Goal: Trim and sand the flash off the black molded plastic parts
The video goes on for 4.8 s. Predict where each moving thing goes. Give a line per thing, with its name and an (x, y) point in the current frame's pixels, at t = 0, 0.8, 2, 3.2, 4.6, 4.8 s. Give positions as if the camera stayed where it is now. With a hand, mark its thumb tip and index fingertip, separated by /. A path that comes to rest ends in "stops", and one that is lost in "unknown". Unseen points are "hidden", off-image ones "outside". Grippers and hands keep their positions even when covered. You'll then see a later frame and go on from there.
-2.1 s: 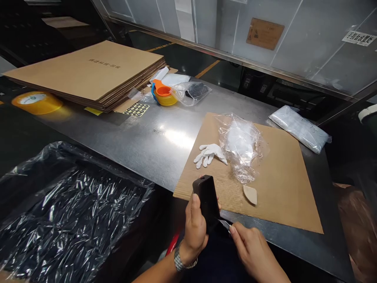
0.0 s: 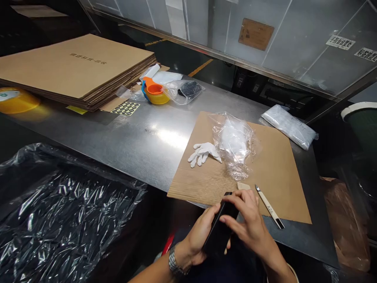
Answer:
black molded plastic shell: (221, 224) (217, 213) (222, 224) (210, 218) (220, 186) (220, 186)
left hand: (220, 204)/(231, 217) (213, 197)/(218, 204) (221, 207)/(230, 219) (211, 200)/(226, 218) (238, 151)/(241, 142) (241, 148)/(244, 150)
right hand: (222, 216)/(222, 202) (219, 230)/(221, 213) (226, 255)/(218, 264) (242, 198)/(236, 195) (242, 158)/(243, 158) (243, 160)/(246, 152)

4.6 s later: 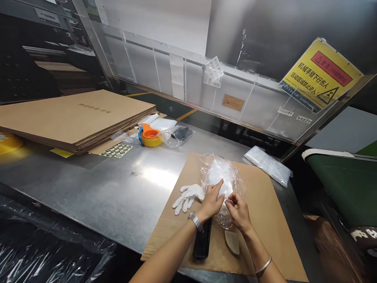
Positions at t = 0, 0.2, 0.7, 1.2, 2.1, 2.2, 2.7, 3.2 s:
black molded plastic shell: (203, 238) (203, 238) (203, 238) (203, 238) (200, 272) (203, 272) (200, 259) (205, 282)
small clear plastic bag: (223, 187) (224, 190) (223, 195) (212, 213) (192, 228) (193, 229) (195, 238) (205, 251)
left hand: (223, 195)/(225, 184) (225, 191)/(228, 193) (224, 200)/(222, 201) (209, 215)/(209, 208) (189, 230)/(193, 227) (189, 234)/(194, 230) (197, 257)/(203, 255) (197, 248)/(201, 254)
right hand: (227, 201)/(228, 202) (228, 205)/(230, 195) (228, 207)/(232, 214) (220, 211)/(219, 217) (207, 270)/outside (209, 264)/(209, 281) (207, 254)/(205, 252) (213, 241)/(214, 258)

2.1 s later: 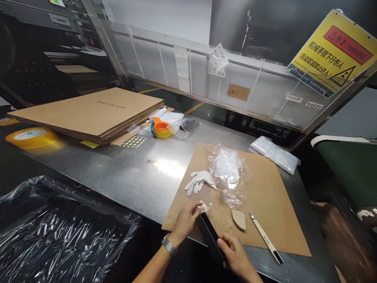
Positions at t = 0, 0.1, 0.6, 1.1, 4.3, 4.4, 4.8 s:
black molded plastic shell: (211, 236) (214, 236) (210, 226) (216, 238) hidden hidden hidden
black molded plastic shell: hidden hidden hidden hidden hidden (241, 219) (207, 238)
small clear plastic bag: (203, 206) (204, 207) (206, 214) (215, 222) hidden hidden hidden
left hand: (200, 207)/(203, 205) (200, 210)/(205, 208) (208, 228)/(213, 227) (208, 219)/(212, 224) (254, 214)/(254, 199) (235, 205)/(236, 198) (210, 221)/(213, 215)
right hand: (217, 238)/(217, 251) (219, 234)/(219, 248) (217, 227)/(214, 226) (221, 215)/(223, 228) unknown

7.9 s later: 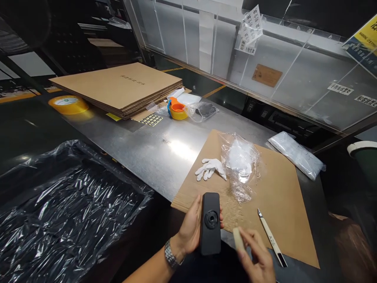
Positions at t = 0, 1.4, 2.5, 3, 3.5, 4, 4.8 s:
black molded plastic shell: (211, 223) (210, 229) (205, 227) (217, 244) (220, 246) (222, 247) (223, 248)
beige sanding block: (239, 241) (209, 240) (235, 212) (240, 208) stops
left hand: (205, 194)/(221, 203) (211, 205)/(219, 202) (212, 212)/(211, 200) (227, 245)/(230, 239) (228, 249)/(227, 244) (229, 249)/(230, 245) (232, 250)/(232, 246)
right hand: (238, 250)/(235, 230) (211, 250)/(205, 228) (234, 214)/(235, 202) (229, 234)/(226, 229) (231, 237)/(231, 239) (233, 237)/(229, 235) (233, 239)/(233, 242)

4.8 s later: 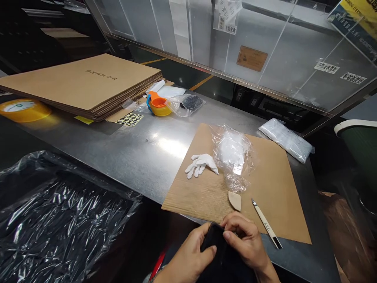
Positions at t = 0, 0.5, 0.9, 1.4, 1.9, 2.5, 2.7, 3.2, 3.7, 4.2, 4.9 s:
black molded plastic shell: (215, 245) (197, 211) (191, 204) (189, 207) (190, 206) (187, 208) (187, 208) (175, 211) (168, 216) stops
cream-handled utility knife: (266, 224) (259, 215) (226, 236) (213, 240) (204, 248) (204, 248) (203, 249) (205, 247) (197, 251) stops
left hand: (224, 246)/(224, 241) (192, 193)/(207, 200) (181, 188)/(199, 191) (175, 190)/(196, 189) (173, 191)/(184, 179) (170, 193)/(180, 178) (168, 196)/(178, 179) (150, 206)/(160, 184) (139, 217)/(146, 189) (141, 218)/(145, 190) (140, 222)/(145, 192)
right hand: (225, 235)/(225, 237) (257, 212)/(260, 213) (225, 238)/(222, 227) (209, 238)/(208, 257) (200, 245)/(203, 270) (198, 244)/(202, 271) (198, 243)/(200, 271) (205, 252)/(202, 235) (206, 248)/(202, 236) stops

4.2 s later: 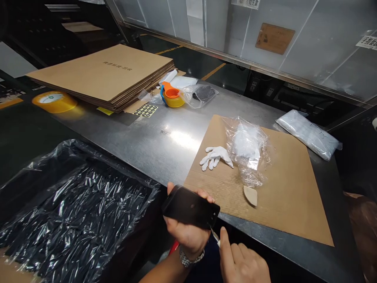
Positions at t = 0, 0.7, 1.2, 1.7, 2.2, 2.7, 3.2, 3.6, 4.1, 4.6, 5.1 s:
black molded plastic shell: (191, 208) (190, 210) (192, 211) (201, 201) (208, 204) (210, 205) (213, 205) (214, 205) (220, 204) (235, 217) (236, 223)
cream-handled utility knife: (219, 244) (220, 245) (220, 246) (231, 233) (237, 235) (237, 237) (241, 234) (239, 233) (244, 262) (244, 238) (245, 225)
left hand: (166, 208)/(167, 181) (166, 211)/(167, 182) (165, 217)/(169, 188) (183, 190)/(190, 174) (194, 185)/(208, 176) (196, 186)/(205, 175) (202, 184)/(211, 176) (204, 183)/(212, 177) (210, 186)/(220, 177) (229, 192)/(246, 213) (234, 201)/(247, 220)
right hand: (228, 242)/(222, 231) (226, 243)/(223, 232) (231, 245)/(224, 233) (243, 240)/(233, 221) (241, 242)/(236, 223) (241, 242)/(237, 226) (246, 239)/(240, 226) (244, 237)/(243, 237) (235, 241)/(232, 269) (238, 241)/(243, 247) (237, 229)/(242, 229)

